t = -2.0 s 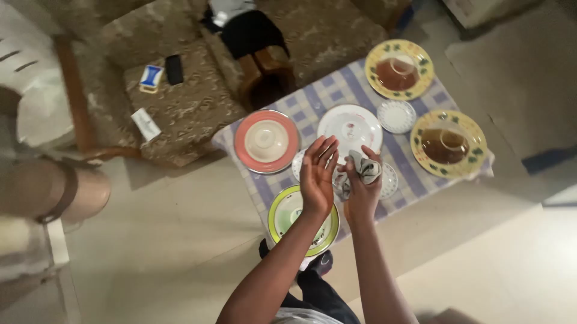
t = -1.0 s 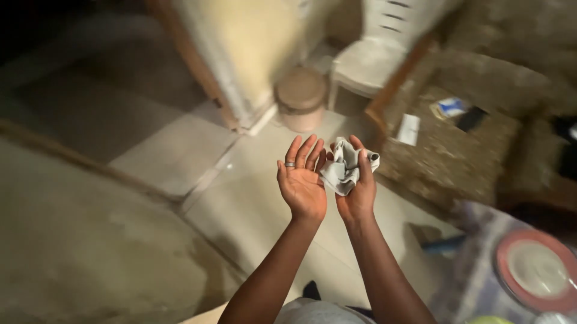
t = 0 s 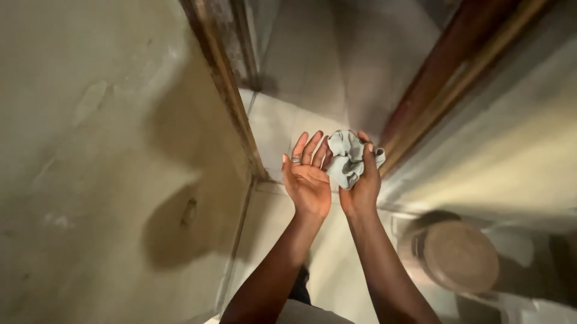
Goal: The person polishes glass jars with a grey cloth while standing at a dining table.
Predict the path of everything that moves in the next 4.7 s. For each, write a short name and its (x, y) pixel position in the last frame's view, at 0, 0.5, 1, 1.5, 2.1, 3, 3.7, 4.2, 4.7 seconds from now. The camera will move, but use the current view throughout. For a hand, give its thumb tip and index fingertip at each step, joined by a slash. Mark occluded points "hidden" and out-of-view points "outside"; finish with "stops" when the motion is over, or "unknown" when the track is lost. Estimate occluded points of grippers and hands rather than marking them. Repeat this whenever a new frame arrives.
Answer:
grey cloth: (348, 159) (309, 52) outside outside outside outside outside outside outside
left hand: (284, 156)/(306, 135) (262, 49)/(275, 35) outside outside outside outside outside outside outside
right hand: (371, 147)/(361, 134) (324, 38)/(314, 32) outside outside outside outside outside outside outside

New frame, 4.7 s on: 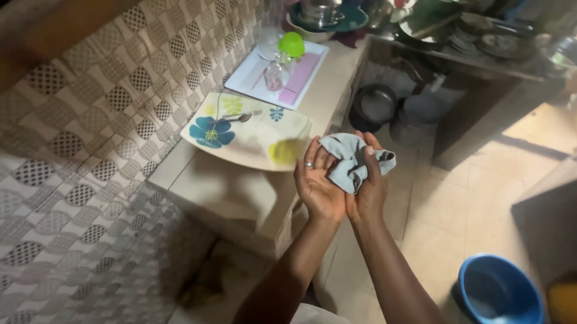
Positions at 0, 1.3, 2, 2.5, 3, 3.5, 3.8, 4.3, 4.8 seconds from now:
grey cloth: (349, 161) (314, 69) (301, 65) (293, 70) (291, 72) (290, 74) (292, 70) (290, 70) (300, 68)
left hand: (295, 161)/(318, 138) (297, 73)/(294, 67) (288, 71)/(278, 69) (284, 73)/(265, 70) (285, 74)/(263, 72) (282, 71)/(263, 77) (285, 70)/(265, 72) (284, 65)/(265, 67) (281, 69)/(276, 72)
right hand: (370, 150)/(367, 135) (312, 64)/(317, 60) (297, 60)/(295, 49) (290, 70)/(288, 54) (283, 78)/(279, 56) (282, 76)/(279, 63) (284, 73)/(280, 58) (283, 71)/(278, 59) (291, 59)/(285, 60)

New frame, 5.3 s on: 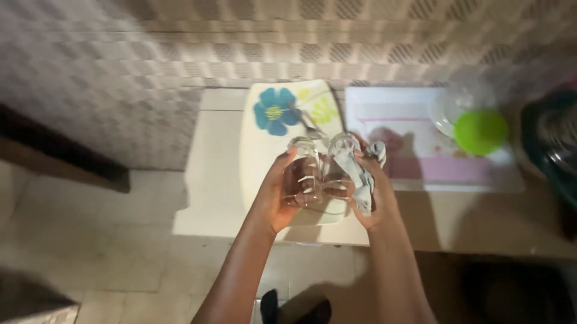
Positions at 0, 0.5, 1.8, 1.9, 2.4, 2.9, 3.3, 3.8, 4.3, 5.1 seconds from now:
grey cloth: (362, 176) (178, 213) outside outside outside outside outside outside outside outside
clear glass tumbler: (304, 173) (108, 231) outside outside outside outside outside outside outside outside
clear glass tumbler: (341, 166) (150, 211) outside outside outside outside outside outside outside outside
left hand: (292, 149)/(311, 161) (81, 206)/(128, 201) outside outside outside outside outside outside outside outside
right hand: (357, 157)/(349, 136) (165, 193)/(155, 186) outside outside outside outside outside outside outside outside

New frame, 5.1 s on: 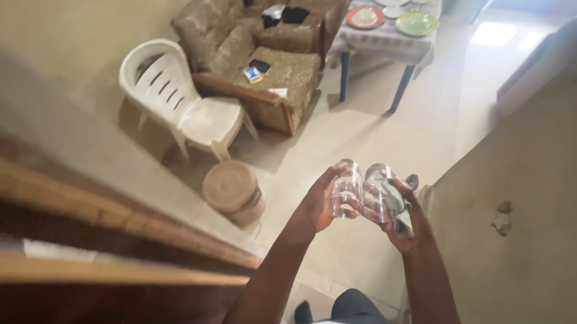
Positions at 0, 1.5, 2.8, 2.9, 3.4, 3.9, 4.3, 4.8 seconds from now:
grey cloth: (399, 207) (460, 11) outside outside outside outside outside outside
clear glass tumbler: (346, 190) outside outside outside outside outside outside outside
clear glass tumbler: (378, 193) (447, 6) outside outside outside outside outside outside
left hand: (343, 164)/(357, 168) outside outside outside outside outside outside outside
right hand: (398, 183)/(383, 175) outside/(452, 0) outside outside outside outside outside outside

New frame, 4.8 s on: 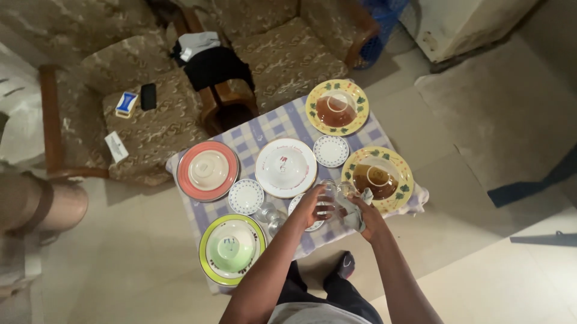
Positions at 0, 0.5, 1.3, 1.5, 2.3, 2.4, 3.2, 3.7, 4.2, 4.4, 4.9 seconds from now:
grey cloth: (353, 210) (357, 204) (350, 205) (349, 205) (345, 204) (345, 204) (350, 193) (352, 194) (356, 196) (353, 196) (311, 197)
clear glass tumbler: (326, 200) (328, 201) (329, 199) (329, 200) hidden hidden hidden (333, 186) (335, 189) (333, 189) (328, 187)
left hand: (324, 184)/(326, 191) (322, 185)/(324, 193) (331, 181)/(326, 188) (333, 181)/(326, 187) (337, 181)/(327, 180) (339, 180)/(328, 179) (340, 177)/(324, 174) (337, 182)/(326, 173) (336, 188)/(331, 175) (335, 187)/(332, 176) (297, 191)/(299, 186)
right hand: (351, 197)/(348, 196) (350, 192)/(345, 195) (346, 192)/(341, 194) (346, 191)/(342, 193) (346, 187)/(345, 190) (347, 187)/(345, 194) (359, 180)/(357, 182) (361, 180)/(361, 178) (358, 185)/(360, 180) (352, 182)/(354, 181) (300, 192)/(309, 181)

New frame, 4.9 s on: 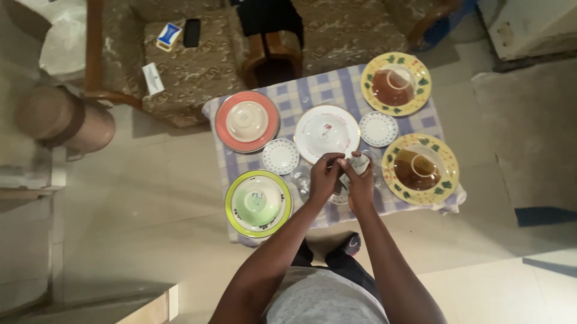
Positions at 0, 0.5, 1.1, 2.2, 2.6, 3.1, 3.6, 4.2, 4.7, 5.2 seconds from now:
grey cloth: (353, 170) (315, 169) (311, 169) (318, 165) (309, 175) (308, 175) (321, 174) (322, 190) (322, 193) (332, 189)
left hand: (340, 161)/(343, 156) (302, 161)/(305, 158) (295, 164)/(295, 160) (296, 176)/(293, 164) (296, 177)/(293, 167) (290, 180)/(292, 167) (299, 183)/(289, 176) (308, 192)/(303, 187) (308, 194)/(305, 187) (335, 198)/(318, 182)
right hand: (343, 162)/(354, 153) (314, 164)/(316, 154) (313, 161)/(314, 154) (315, 169)/(319, 159) (310, 176)/(309, 164) (309, 175)/(312, 165) (314, 176)/(319, 171) (317, 193)/(324, 179) (323, 192)/(323, 181) (340, 182)/(339, 172)

